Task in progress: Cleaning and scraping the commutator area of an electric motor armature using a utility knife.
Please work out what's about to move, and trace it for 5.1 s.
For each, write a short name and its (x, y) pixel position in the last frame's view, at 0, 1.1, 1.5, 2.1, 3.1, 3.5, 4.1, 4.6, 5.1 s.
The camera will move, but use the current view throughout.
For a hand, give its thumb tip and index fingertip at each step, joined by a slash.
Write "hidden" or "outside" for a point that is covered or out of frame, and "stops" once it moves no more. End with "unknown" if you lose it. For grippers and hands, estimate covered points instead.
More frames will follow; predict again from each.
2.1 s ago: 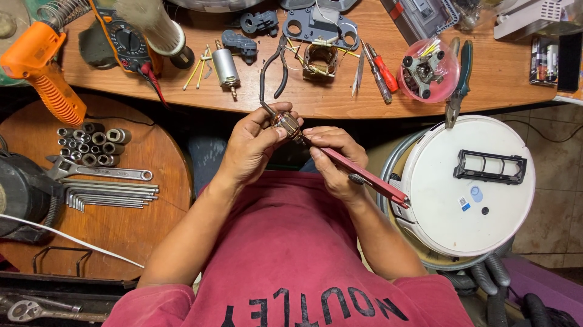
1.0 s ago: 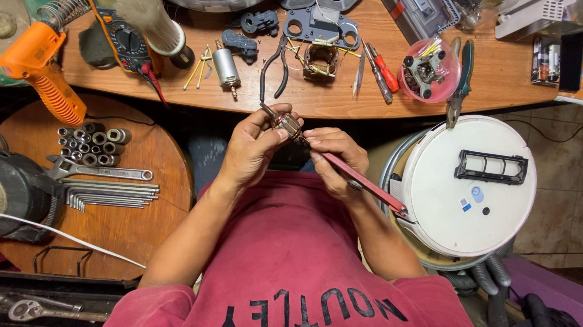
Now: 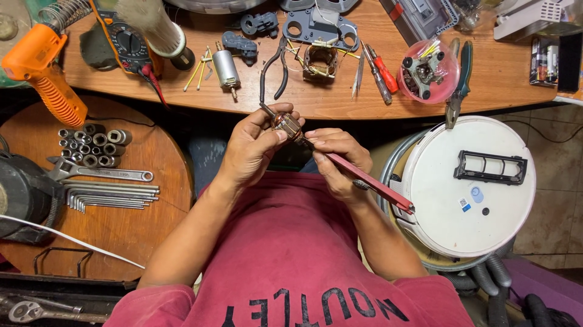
copper-wound motor armature: (288, 126) (289, 126) (289, 127) (288, 126) (304, 138) (299, 138) stops
red utility knife: (364, 178) (362, 179) (362, 180) (369, 176) (375, 142) (372, 153) (370, 156) (367, 156) (365, 160)
left hand: (288, 135)/(289, 106) (290, 136)/(289, 105) (290, 136)/(290, 105) (287, 136)/(286, 106) (304, 149)/(289, 136) (299, 146)/(287, 126) stops
right hand: (313, 151)/(315, 145) (311, 150)/(313, 145) (311, 151)/(313, 147) (319, 150)/(320, 146) (336, 121)/(340, 113) (330, 130)/(336, 121) (325, 128)/(329, 122) stops

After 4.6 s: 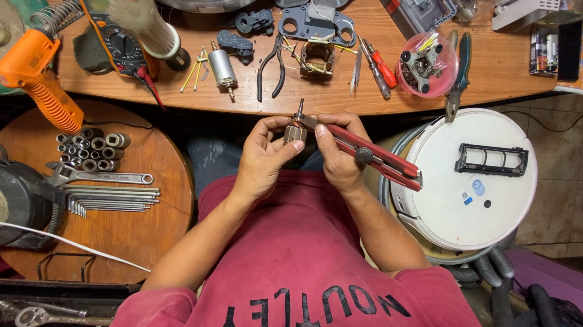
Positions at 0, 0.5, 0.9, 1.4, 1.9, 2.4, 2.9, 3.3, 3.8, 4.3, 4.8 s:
red utility knife: (364, 152) (363, 156) (384, 139) (384, 143) stops
left hand: (300, 144)/(288, 121) (298, 143)/(287, 121) (293, 140)/(290, 115) (288, 138)/(281, 120) stops
right hand: (317, 124)/(322, 118) (317, 126)/(322, 120) (327, 129)/(329, 119) (325, 144)/(334, 136) (322, 141)/(330, 133) (324, 139)/(332, 129) (320, 141)/(329, 132) stops

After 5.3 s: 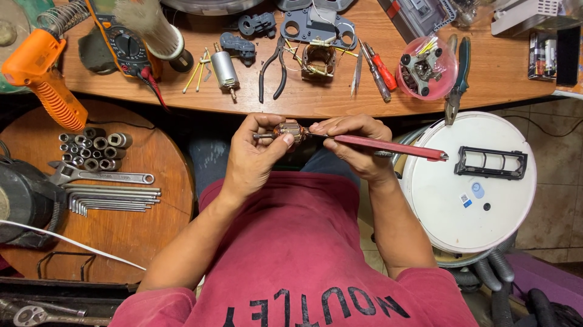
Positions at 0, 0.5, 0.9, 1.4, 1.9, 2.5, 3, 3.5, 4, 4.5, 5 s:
right hand: (321, 143)/(329, 137) (318, 143)/(328, 138) (321, 144)/(329, 139) (327, 143)/(335, 137) (322, 145)/(331, 138) (321, 144)/(330, 139) (320, 146)/(328, 140) (325, 146)/(333, 142) (329, 146)/(337, 142) (332, 141)/(341, 136) (326, 144)/(335, 137)

